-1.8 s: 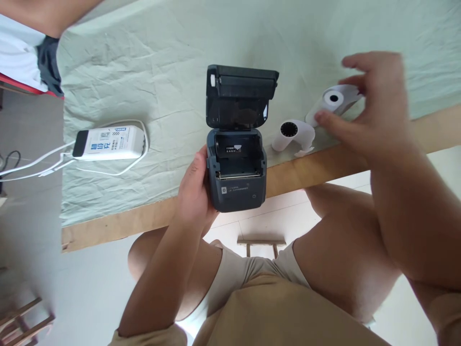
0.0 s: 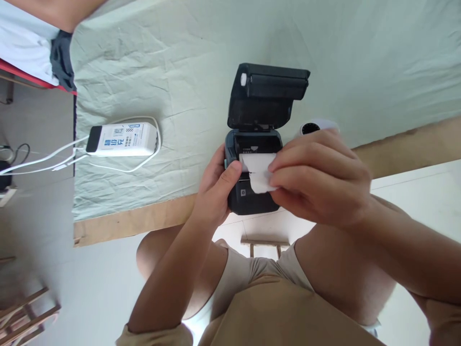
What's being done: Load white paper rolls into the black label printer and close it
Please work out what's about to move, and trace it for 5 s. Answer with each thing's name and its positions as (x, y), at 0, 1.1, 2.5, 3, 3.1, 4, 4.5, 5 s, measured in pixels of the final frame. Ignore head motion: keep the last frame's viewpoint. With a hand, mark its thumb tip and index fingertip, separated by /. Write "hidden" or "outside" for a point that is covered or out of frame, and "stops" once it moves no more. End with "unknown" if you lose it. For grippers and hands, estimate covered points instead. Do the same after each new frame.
black label printer: (253, 169) (256, 171) (262, 169) (259, 166) (259, 165) (267, 161) (263, 160) (262, 164)
white paper roll with narrow core: (258, 165) (262, 168) (273, 199) (272, 187) (271, 186) (277, 188) (271, 186) (269, 188)
left hand: (241, 152)/(247, 148) (262, 185)/(245, 147) (259, 156)/(256, 153) (261, 160)/(253, 146) (260, 158)/(252, 144) (264, 150)/(259, 149) (258, 150)/(256, 148) (250, 149)/(253, 144)
right hand: (272, 173)/(274, 191) (301, 147)/(314, 101) (273, 169)/(307, 170) (274, 168)/(309, 171) (274, 169)/(309, 172) (276, 166)/(307, 172) (273, 165)/(308, 173) (275, 165)/(303, 174)

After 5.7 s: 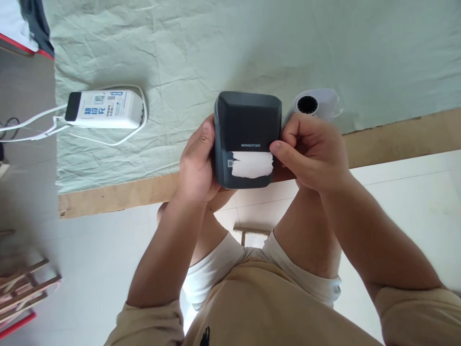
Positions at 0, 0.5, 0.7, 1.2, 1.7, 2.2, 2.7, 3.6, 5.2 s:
black label printer: (248, 140) (248, 138) (250, 142) (245, 143) (242, 141) (244, 143) (244, 144) (239, 143) (245, 143)
white paper roll with wide black core: (304, 108) (304, 108) (304, 108) (304, 108) (304, 108) (304, 108) (305, 108) (243, 130) (248, 167)
white paper roll with narrow core: (252, 162) (253, 160) (253, 165) (250, 135) (301, 105) (365, 69) stops
left hand: (196, 103)/(235, 124) (216, 117)/(229, 135) (218, 117)/(231, 133) (211, 115)/(229, 123) (204, 104)/(235, 111) (198, 107)/(228, 117) (202, 106)/(229, 120) (228, 129)/(231, 117) (242, 159)/(231, 111)
right hand: (265, 143)/(295, 152) (259, 147)/(295, 148) (268, 155)/(298, 146) (262, 126)/(260, 121) unknown

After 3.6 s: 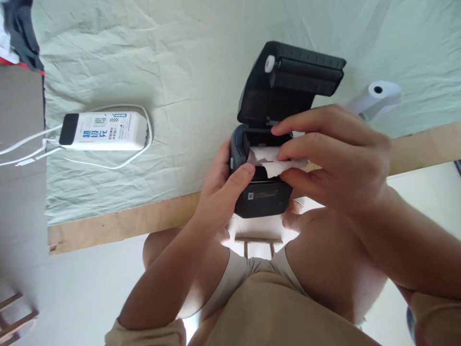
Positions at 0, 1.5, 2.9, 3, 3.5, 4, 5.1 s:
white paper roll with wide black core: (268, 158) (275, 195) (267, 152) (269, 155) (408, 88) (331, 114) (313, 121)
white paper roll with narrow core: (367, 99) (367, 99) (367, 99) (367, 99) (367, 99) (367, 99) (351, 131)
left hand: (253, 157)/(250, 141) (270, 187)/(249, 135) (230, 138)/(242, 149) (232, 139)/(243, 150) (231, 135)/(252, 150) (225, 134)/(250, 147) (254, 149)/(258, 145)
right hand: (290, 154)/(286, 165) (284, 163)/(278, 121) (298, 136)/(305, 136) (281, 146)/(280, 144) (341, 126)/(359, 79) (293, 128)/(313, 109) (326, 147)/(365, 78)

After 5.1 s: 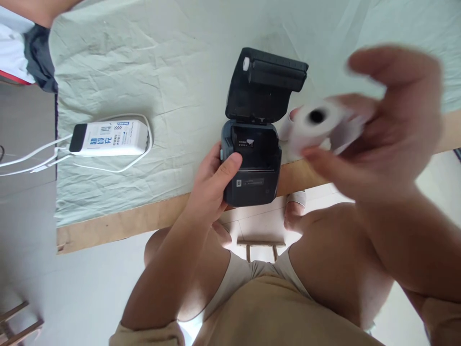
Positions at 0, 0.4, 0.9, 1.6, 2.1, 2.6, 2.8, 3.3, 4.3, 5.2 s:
white paper roll with narrow core: (314, 126) (267, 143) (256, 156) (254, 160) (254, 186) (253, 186) (254, 183) (252, 180) (400, 46) (352, 97)
left hand: (239, 147)/(246, 144) (243, 146)/(245, 142) (238, 146)/(245, 146) (258, 178)/(237, 136) (247, 157)/(241, 139) (245, 153)/(243, 140) (223, 137)/(238, 147) (223, 137)/(233, 154) (220, 141)/(237, 146) (218, 139)/(237, 145)
right hand: (300, 142)/(319, 81) (267, 140)/(261, 138) (269, 155)/(271, 167) (297, 129)/(311, 82) (257, 167)/(294, 157) (258, 167)/(291, 156) (269, 159)/(291, 159) (270, 172)/(299, 160) (391, 45)/(364, 53) (292, 130)/(303, 97)

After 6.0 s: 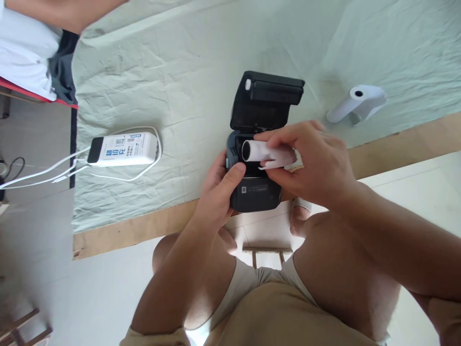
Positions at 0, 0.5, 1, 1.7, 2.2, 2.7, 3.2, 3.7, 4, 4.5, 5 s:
white paper roll with wide black core: (264, 151) (254, 164) (259, 175) (262, 188) (260, 188) (256, 155) (258, 158) (345, 109) (321, 129) (296, 127) (296, 127)
white paper roll with narrow core: (346, 104) (346, 104) (346, 104) (346, 104) (346, 104) (346, 104) (346, 104) (346, 104) (346, 104) (346, 104) (381, 81)
left hand: (246, 155)/(246, 151) (255, 166)/(246, 157) (262, 177)/(241, 150) (236, 151)/(247, 152) (224, 147)/(237, 161) (227, 148)/(236, 162) (229, 145)/(241, 158) (223, 147)/(238, 158) (223, 145)/(240, 156) (221, 147)/(240, 155) (230, 147)/(245, 153)
right hand: (270, 160)/(262, 151) (249, 201)/(257, 192) (302, 144)/(299, 114) (264, 166)/(257, 132) (267, 177)/(267, 141) (305, 116)/(312, 118) (259, 160)/(258, 155) (312, 113)/(324, 111) (289, 133)/(308, 130) (338, 108)/(356, 71) (356, 100)/(374, 59)

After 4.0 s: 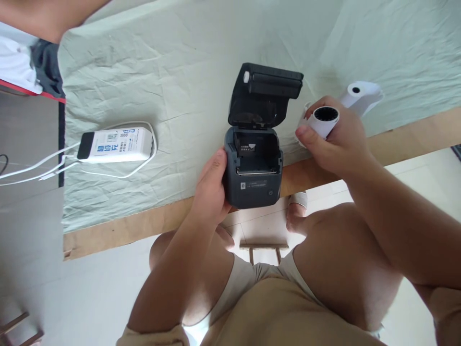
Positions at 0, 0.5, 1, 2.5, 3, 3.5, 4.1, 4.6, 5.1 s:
white paper roll with wide black core: (320, 124) (295, 122) stops
white paper roll with narrow core: (351, 96) (351, 96) (382, 75) (257, 163) (254, 162) (261, 186) (262, 188) (259, 184) (259, 160)
left hand: (222, 140)/(239, 152) (220, 142)/(238, 151) (229, 142)/(244, 149) (255, 167)/(234, 140) (257, 173)/(233, 136) (262, 179)/(234, 138) (251, 160)/(245, 148) (220, 142)/(239, 152) (227, 142)/(235, 161)
right hand: (288, 128)/(307, 126) (337, 105)/(355, 66) (356, 95)/(373, 54) (269, 177)/(270, 176) (287, 172)/(284, 175) (296, 156)/(306, 145) (265, 167)/(286, 160) (267, 173)/(285, 162) (298, 141)/(329, 153)

